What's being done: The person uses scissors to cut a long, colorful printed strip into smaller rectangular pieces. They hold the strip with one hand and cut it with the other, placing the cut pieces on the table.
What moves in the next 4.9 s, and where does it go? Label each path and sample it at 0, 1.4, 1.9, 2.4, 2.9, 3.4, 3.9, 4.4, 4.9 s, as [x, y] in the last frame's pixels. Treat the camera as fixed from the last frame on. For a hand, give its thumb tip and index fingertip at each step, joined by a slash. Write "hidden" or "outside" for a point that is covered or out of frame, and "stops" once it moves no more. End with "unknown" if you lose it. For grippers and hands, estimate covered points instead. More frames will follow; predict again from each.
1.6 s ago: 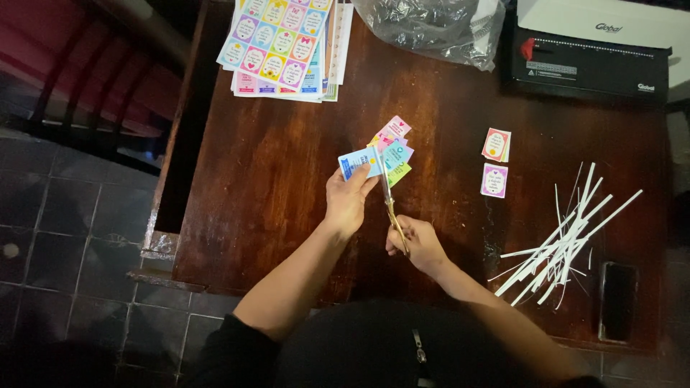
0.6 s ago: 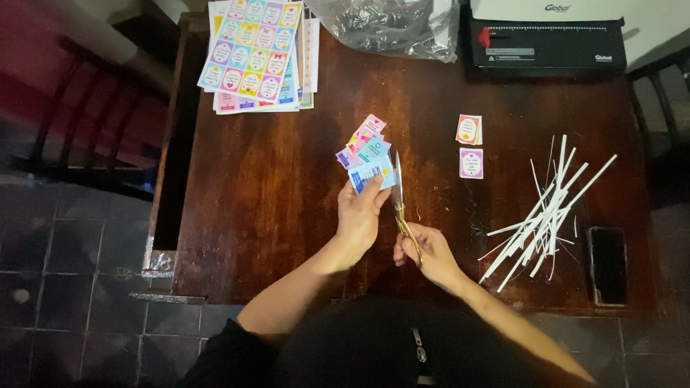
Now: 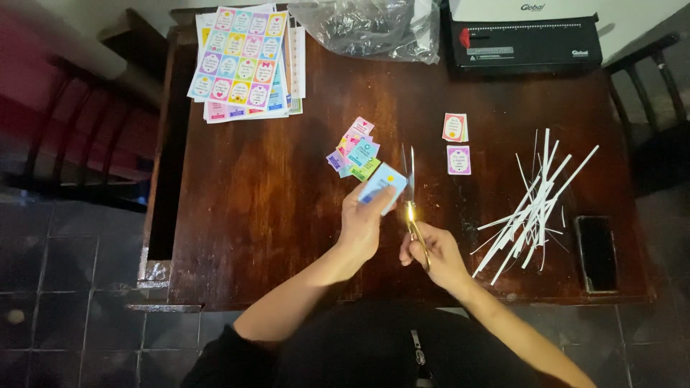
gold-handled scissors: [411, 208] [412, 214] [414, 222] [412, 225] [409, 227] [407, 225] [408, 225] [408, 224] [414, 223]
light blue card with yellow sun: [383, 188] [385, 200] [377, 193] [371, 191] [369, 192] [367, 192] [374, 197] [374, 198] [380, 199]
left hand: [388, 188]/[390, 186] [394, 200]/[393, 195] [386, 200]/[388, 188] [379, 196]/[383, 187] [377, 196]/[379, 188] [376, 196]/[378, 188] [381, 202]/[385, 195] [382, 201]/[386, 195] [387, 204]/[391, 196]
right hand: [412, 244]/[406, 249] [415, 264]/[407, 258] [418, 272]/[420, 267] [417, 278]/[421, 271] [413, 280]/[421, 274] [410, 280]/[420, 274] [410, 276]/[418, 272] [408, 273]/[418, 272] [407, 271]/[420, 271]

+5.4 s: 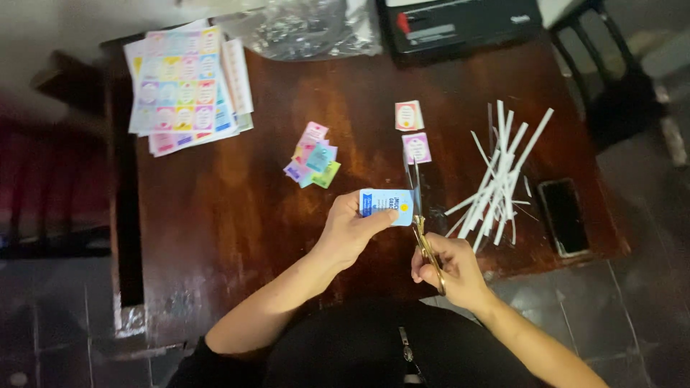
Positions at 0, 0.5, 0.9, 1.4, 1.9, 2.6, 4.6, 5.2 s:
gold-handled scissors: [418, 222] [489, 243] [530, 249] [544, 169] [527, 186] [490, 229] hidden [445, 159]
light blue card with yellow sun: [386, 207] [462, 208] [511, 207] [478, 192] [438, 199] [361, 139] stops
teal card with heart: [320, 157] [320, 157] [320, 157] [320, 157] [320, 157] [320, 157] [337, 164] [390, 199]
left hand: [392, 213]/[396, 205] [452, 220]/[457, 213] [493, 221]/[495, 214] [465, 196]/[470, 197] [420, 204]/[420, 204] [415, 185]/[404, 188] [339, 180]/[341, 174] [399, 200]/[399, 194]
right hand: [422, 271]/[422, 269] [490, 296]/[488, 293] [517, 297]/[517, 303] [495, 200]/[506, 199] [488, 212]/[488, 220] [479, 255]/[471, 261] unknown

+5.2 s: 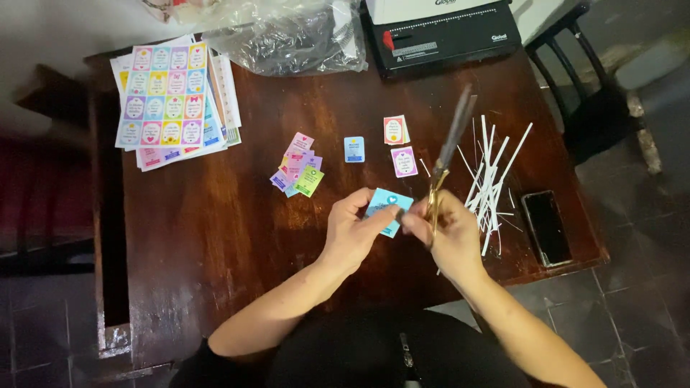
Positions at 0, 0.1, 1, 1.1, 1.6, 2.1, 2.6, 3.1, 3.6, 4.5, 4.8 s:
gold-handled scissors: [440, 172] [424, 197] [410, 228] [410, 229] [405, 227] [406, 233] [411, 233] [402, 235] stops
teal card with heart: [387, 212] [381, 210] [382, 220] [382, 220] [372, 217] [363, 214] [362, 215] [362, 233] stops
left hand: [395, 213]/[395, 207] [390, 207]/[390, 203] [389, 214]/[387, 212] [389, 214]/[387, 212] [380, 211]/[379, 207] [371, 214]/[372, 210] [372, 216]/[372, 215] [373, 238]/[363, 238] stops
right hand: [406, 221]/[417, 219] [412, 243]/[414, 241] [416, 278]/[411, 274] [414, 278]/[411, 273] [416, 274]/[415, 274] [425, 282]/[427, 277] [422, 282]/[432, 279] [419, 285]/[423, 274] [415, 287]/[420, 279] [421, 287]/[429, 280] [420, 287]/[428, 281]

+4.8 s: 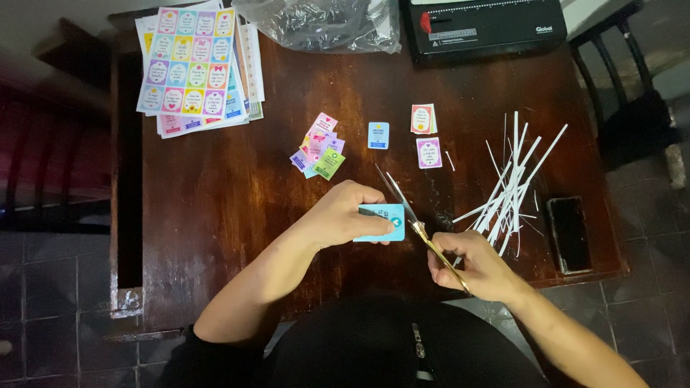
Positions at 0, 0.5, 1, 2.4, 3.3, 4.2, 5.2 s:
gold-handled scissors: [418, 227] [418, 228] [417, 227] [430, 217] [419, 214] [430, 212] [410, 219]
teal card with heart: [378, 222] [380, 221] [382, 221] [379, 194] [387, 211] [374, 196] [372, 213]
left hand: [389, 229]/[382, 227] [389, 227]/[383, 226] [391, 227]/[389, 224] [382, 204]/[385, 195] [385, 221]/[392, 210] [374, 200]/[374, 200] [374, 214]/[371, 216]
right hand: [436, 279]/[442, 273] [435, 280]/[442, 273] [436, 281]/[435, 276] [440, 270]/[442, 269] [433, 269]/[430, 265] [437, 263]/[437, 261] [427, 271]/[425, 266]

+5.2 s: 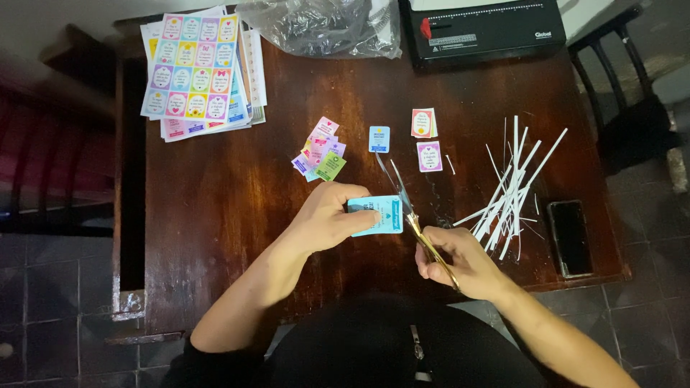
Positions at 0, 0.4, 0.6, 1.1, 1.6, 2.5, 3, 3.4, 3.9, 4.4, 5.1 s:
gold-handled scissors: [413, 221] [413, 220] [413, 220] [415, 222] [414, 225] [510, 250] [504, 254] [469, 237] [464, 239] [432, 154] [536, 191]
teal card with heart: [375, 214] [377, 216] [378, 217] [378, 217] [375, 205] [373, 145] [380, 139] stops
lime green card: [331, 166] [331, 166] [331, 166] [331, 166] [331, 166] [331, 166] [331, 166] [323, 166] [321, 156] [374, 190] [415, 184]
left hand: [377, 216]/[374, 218] [378, 216]/[375, 219] [379, 217]/[375, 220] [376, 216]/[369, 218] [373, 208]/[373, 207] [367, 153]/[363, 143] [329, 170]/[328, 146] [319, 191]/[320, 159] [318, 165]/[314, 153] [375, 197]/[371, 199] [406, 188]/[407, 184]
right hand: [430, 272]/[428, 268] [429, 272]/[423, 268] [430, 272]/[423, 267] [435, 275]/[432, 271] [435, 280]/[437, 275] [527, 275]/[490, 283] [524, 282]/[487, 291] [489, 273]/[458, 280] [469, 277]/[457, 282] [398, 202]/[406, 196] [496, 222]/[507, 223]

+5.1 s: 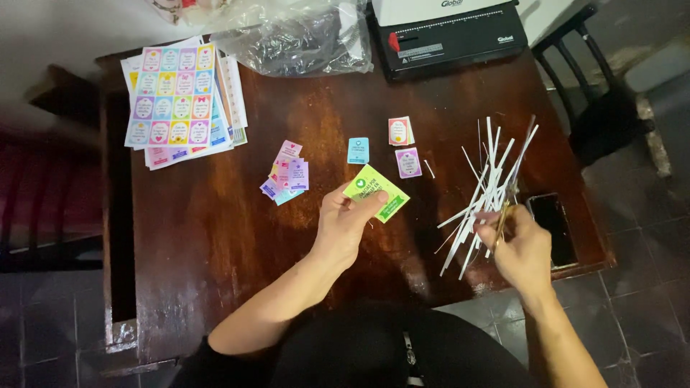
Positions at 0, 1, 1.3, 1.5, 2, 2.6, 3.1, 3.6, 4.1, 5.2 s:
gold-handled scissors: [509, 192] [404, 220] [407, 221] [408, 225] [417, 234] [407, 232] [408, 233] [410, 236] [414, 239] [411, 244]
lime green card: [376, 193] [357, 202] [361, 201] [361, 202] [360, 210] [367, 239] [369, 242] [367, 245] [361, 224] [360, 226]
left hand: [383, 198]/[385, 194] [374, 198]/[380, 184] [374, 199]/[381, 186] [372, 201]/[378, 189] [371, 209]/[377, 196] [382, 240]/[387, 231] [382, 245]/[391, 232] [381, 247]/[393, 233] [371, 227]/[371, 225] [367, 228]/[363, 229]
right hand: [474, 224]/[486, 224] [414, 273]/[403, 265] [416, 276]/[409, 270] [418, 283]/[415, 275] [429, 289]/[435, 279] [424, 292]/[425, 276] [429, 291]/[429, 280] [428, 294]/[436, 278] [432, 297]/[442, 283] [428, 302]/[439, 287]

